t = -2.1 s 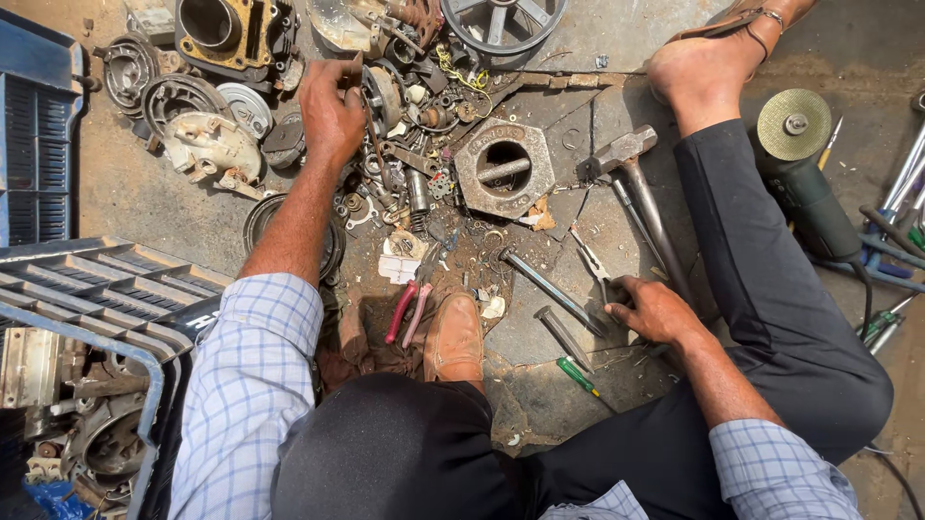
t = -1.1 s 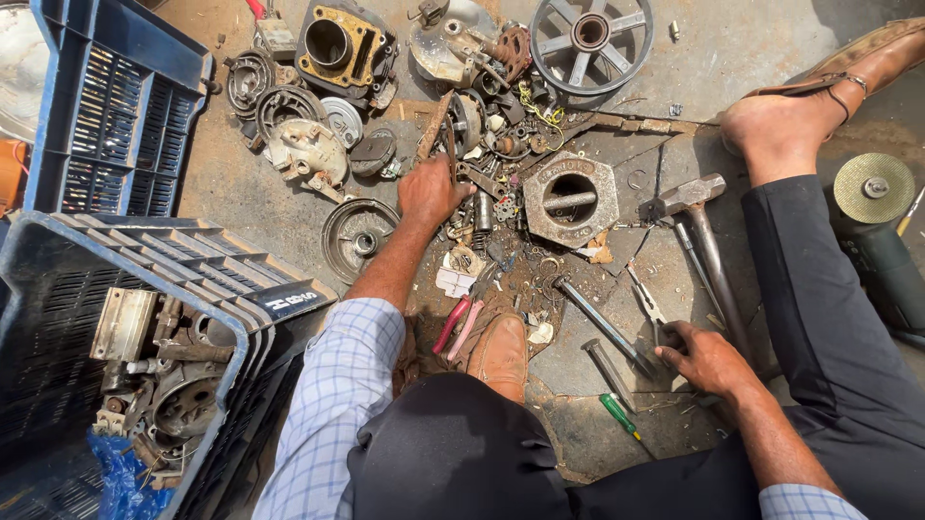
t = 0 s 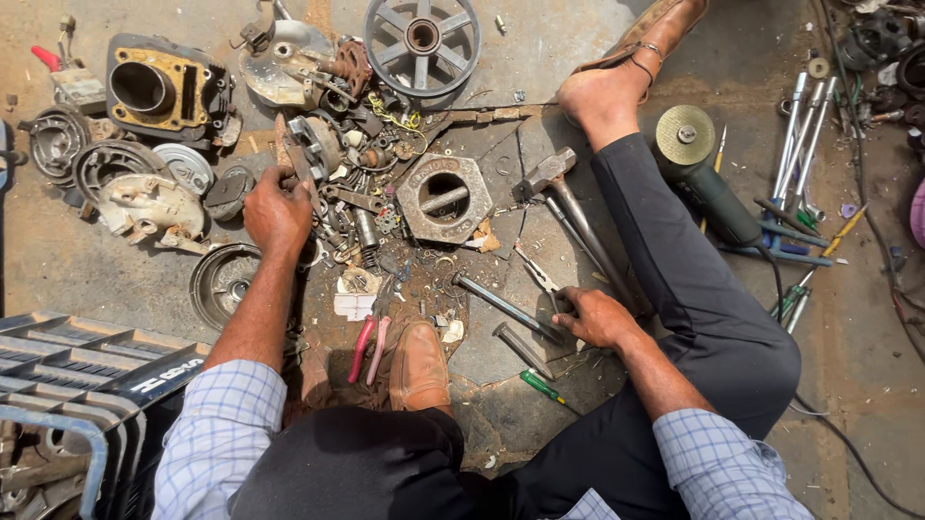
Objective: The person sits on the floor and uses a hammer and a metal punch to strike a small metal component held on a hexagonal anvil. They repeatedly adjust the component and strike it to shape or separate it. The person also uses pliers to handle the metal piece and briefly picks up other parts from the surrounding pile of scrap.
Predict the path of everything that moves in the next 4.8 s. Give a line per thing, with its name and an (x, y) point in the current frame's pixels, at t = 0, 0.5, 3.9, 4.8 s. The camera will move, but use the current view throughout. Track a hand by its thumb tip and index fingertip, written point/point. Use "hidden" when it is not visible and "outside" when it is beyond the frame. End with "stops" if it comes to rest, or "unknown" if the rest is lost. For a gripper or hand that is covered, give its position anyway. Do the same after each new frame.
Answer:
right hand: (553, 319)/(562, 296) (539, 316)/(547, 294) (525, 326)/(531, 303) (527, 323)/(532, 299)

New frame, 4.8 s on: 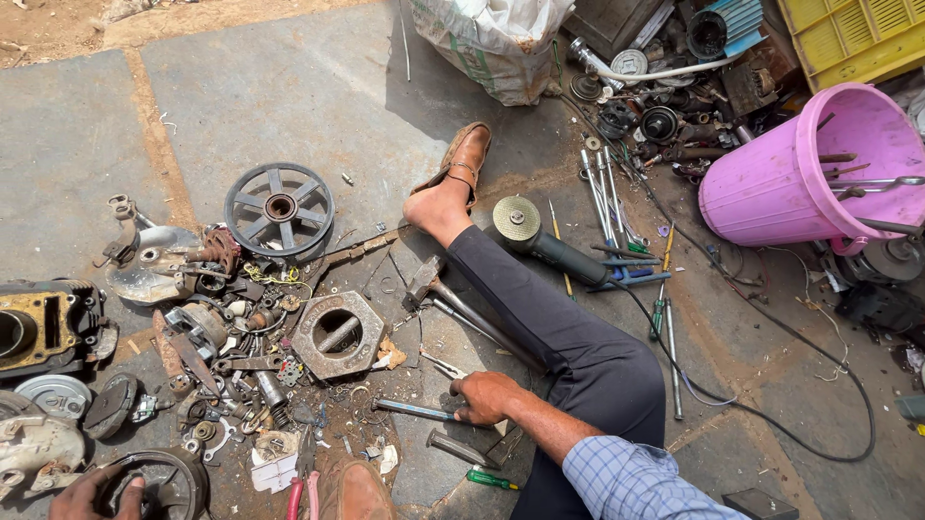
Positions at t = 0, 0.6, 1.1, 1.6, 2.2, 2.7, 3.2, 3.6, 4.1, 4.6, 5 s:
small round grey metal disc part: (111, 406) (111, 406) (111, 406) (111, 406) (111, 406) (111, 406) (120, 385) (119, 389) (121, 398) (302, 364) (335, 348)
left hand: (150, 458)/(125, 444) (154, 480)/(92, 459) (172, 479)/(99, 466) (153, 484)/(45, 507) (193, 475)/(75, 495) (146, 405)/(108, 402) (133, 408)/(118, 405) (118, 408)/(97, 414) (126, 414)/(102, 415) (290, 374)/(276, 377) (319, 345)/(307, 350)
right hand: (457, 419)/(456, 394) (459, 417)/(458, 391) (467, 398)/(466, 378) (471, 394)/(473, 373) (471, 394)/(474, 373) (482, 398)/(486, 379) (485, 403)/(487, 384) (483, 404)/(486, 385) (476, 405)/(478, 384) stops

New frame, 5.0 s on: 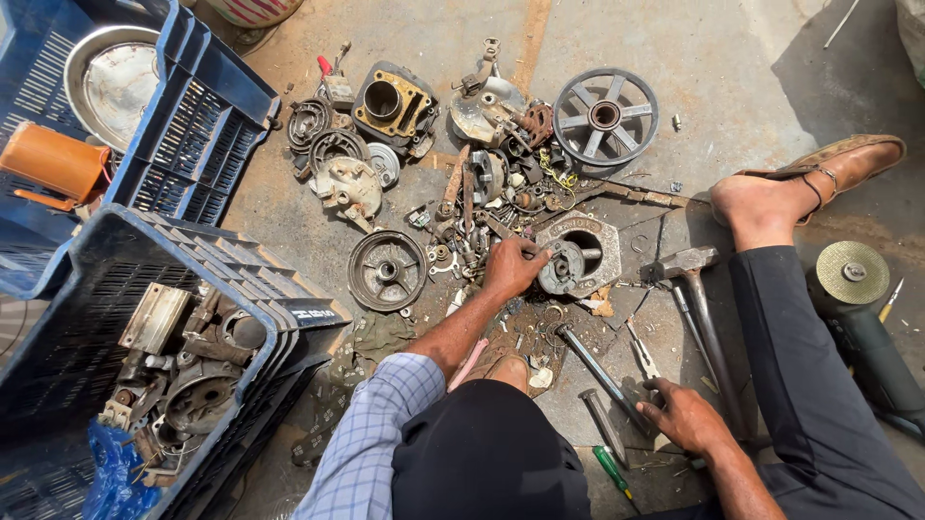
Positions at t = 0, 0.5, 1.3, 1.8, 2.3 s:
small round grey metal disc part: (561, 267) (529, 278) stops
olive green rag: (373, 347) (383, 346) (398, 345) (415, 393) (415, 400)
left hand: (552, 255)/(537, 252) (431, 320)/(420, 296) (382, 347)/(365, 359) (408, 396)/(403, 370) (394, 354)/(383, 344)

